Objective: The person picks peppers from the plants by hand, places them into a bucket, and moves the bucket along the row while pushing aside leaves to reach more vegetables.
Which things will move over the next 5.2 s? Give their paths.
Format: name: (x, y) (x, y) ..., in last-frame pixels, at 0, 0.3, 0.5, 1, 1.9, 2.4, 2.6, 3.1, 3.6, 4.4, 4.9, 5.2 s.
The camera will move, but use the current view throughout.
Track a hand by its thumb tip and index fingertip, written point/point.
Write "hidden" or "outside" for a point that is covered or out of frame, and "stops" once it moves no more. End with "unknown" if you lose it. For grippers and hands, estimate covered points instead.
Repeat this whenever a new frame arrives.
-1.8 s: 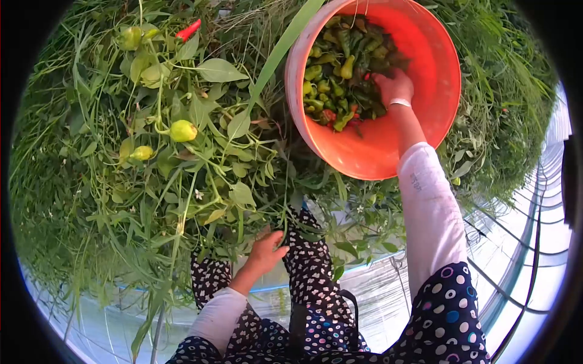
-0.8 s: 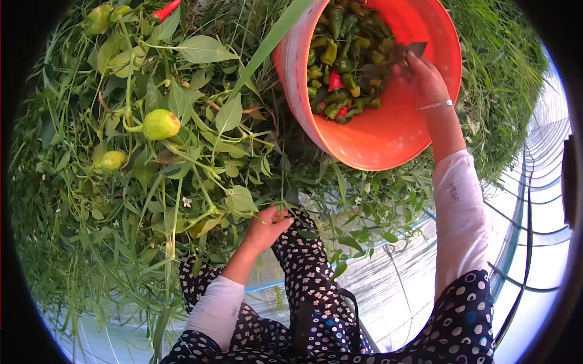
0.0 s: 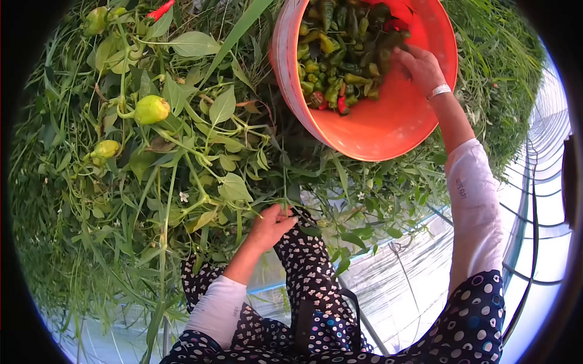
orange plastic bucket: (364, 69) (364, 69) (364, 69) (364, 69) (364, 69) (364, 69) (364, 69) (364, 69) (364, 69) (364, 69) (376, 59) (368, 58)
handful of loose leaves: hidden hidden hidden hidden hidden (360, 66) (404, 107) (304, 218) (299, 224) (358, 234) hidden hidden
left hand: (296, 221)/(290, 211) (295, 221)/(289, 213) (296, 220)/(291, 213) (297, 221)/(291, 213) (300, 232)/(307, 225) (298, 232)/(304, 224) (296, 228)/(304, 217) (299, 233)/(303, 210) (290, 243)/(301, 213) (286, 315)/(307, 289) (206, 334)/(189, 316) (183, 348)/(176, 342)
right hand: (396, 52)/(390, 52) (338, 65)/(331, 50) (328, 66)/(325, 55) (368, 48)/(372, 44) (360, 126)/(358, 117) (359, 88)/(365, 95) (399, 115)/(388, 121) (307, 228)/(305, 231) (296, 238)/(298, 238) (366, 243)/(367, 225) (414, 144)/(388, 141) (395, 122)/(383, 118)

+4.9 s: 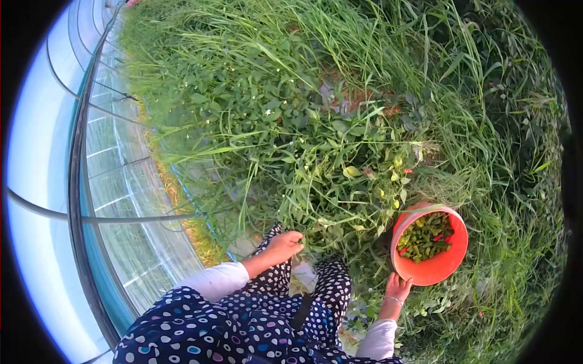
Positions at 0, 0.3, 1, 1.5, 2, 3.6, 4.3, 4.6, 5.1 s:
orange plastic bucket: (429, 244) (429, 244) (393, 212) (340, 51) (338, 51) (308, 48) stops
left hand: (302, 247)/(301, 237) (235, 238)/(233, 232) (220, 228)/(221, 226) (204, 237)/(205, 237) (187, 232)/(190, 231) (130, 259)/(133, 254) (103, 231)/(108, 230) stops
right hand: (413, 278)/(406, 273) (413, 274)/(411, 270) (421, 270)/(412, 266) (356, 44)/(351, 57) (340, 78)/(339, 83) unknown

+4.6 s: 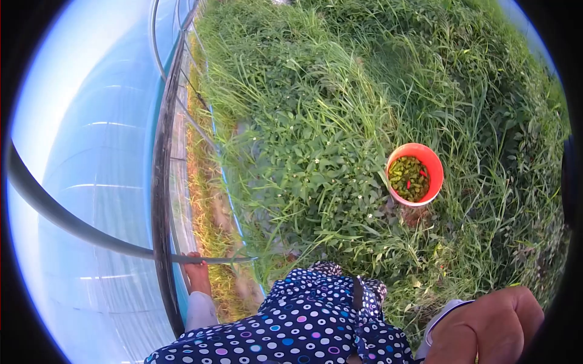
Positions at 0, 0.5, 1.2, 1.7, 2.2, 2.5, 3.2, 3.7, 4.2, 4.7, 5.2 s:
left hand: (179, 254)/(191, 256) (180, 253)/(191, 254) (184, 252)/(191, 251) (314, 226)/(311, 216) (343, 231)/(344, 227) (338, 244)/(339, 240) (336, 233)/(334, 227) (320, 221)/(320, 221) stops

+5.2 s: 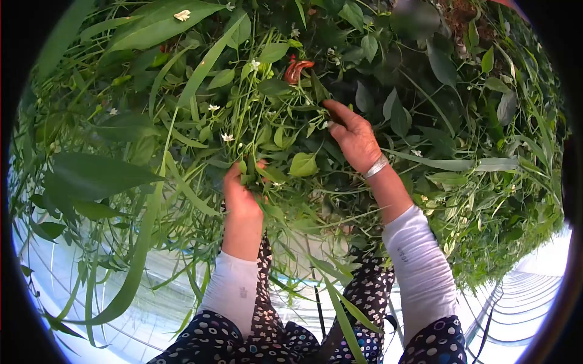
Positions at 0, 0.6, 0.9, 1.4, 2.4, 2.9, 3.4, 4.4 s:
withered red pepper: (298, 69) (328, 67) hidden hidden hidden hidden hidden hidden
left hand: (245, 160)/(254, 157) (249, 165)/(262, 159) (248, 164)/(261, 158) (281, 170)/(290, 160) (345, 185)/(335, 172) (347, 185)/(333, 173) (356, 204)/(351, 183) (313, 181)/(306, 157)
right hand: (333, 124)/(332, 103) (331, 77)/(334, 67) (332, 81)/(332, 67) (313, 73)/(302, 66) (339, 87)/(331, 66) (348, 101)/(355, 84) (248, 144)/(237, 137) (434, 69)/(418, 58)

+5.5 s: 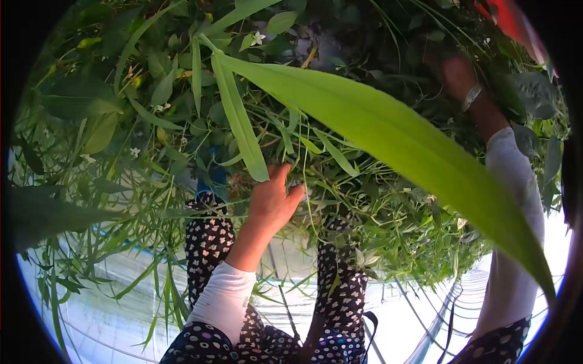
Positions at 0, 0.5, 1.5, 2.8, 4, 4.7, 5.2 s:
handful of green peppers: hidden hidden hidden (211, 191) (208, 172) (207, 249) (318, 197)
left hand: (298, 187)/(288, 164) (240, 145)/(210, 125) (159, 154)/(170, 151) (169, 159)/(177, 138) (185, 144)/(202, 135) (175, 148)/(188, 148) (153, 155)/(165, 153)
right hand: (434, 67)/(425, 57) (250, 105)/(250, 92) (311, 135)/(309, 124) (222, 189)/(200, 170) (209, 191)/(215, 157) (211, 251)/(201, 230) (339, 197)/(309, 190)

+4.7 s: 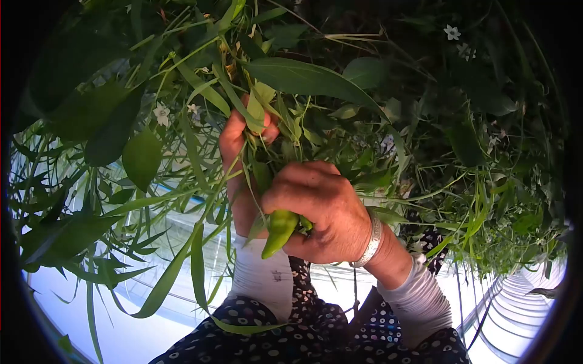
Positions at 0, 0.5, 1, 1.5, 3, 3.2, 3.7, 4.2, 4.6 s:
handful of green peppers: (282, 229) (434, 183) (283, 58) hidden hidden hidden (298, 40) hidden hidden
left hand: (243, 102)/(260, 101) (216, 112)/(232, 108) (218, 99)/(234, 92) (231, 92)/(246, 82) (258, 98)/(243, 84) (253, 97)/(239, 83) (234, 100)/(230, 89) (247, 96)/(248, 82) (230, 98)/(235, 88)
right hand: (287, 230)/(276, 207) (459, 188)/(423, 170) (272, 69)/(270, 51) (275, 71)/(275, 49) (290, 79)/(284, 63) (271, 90)/(266, 73) (282, 62)/(282, 49) (272, 83)/(266, 62) (251, 90)/(258, 74)

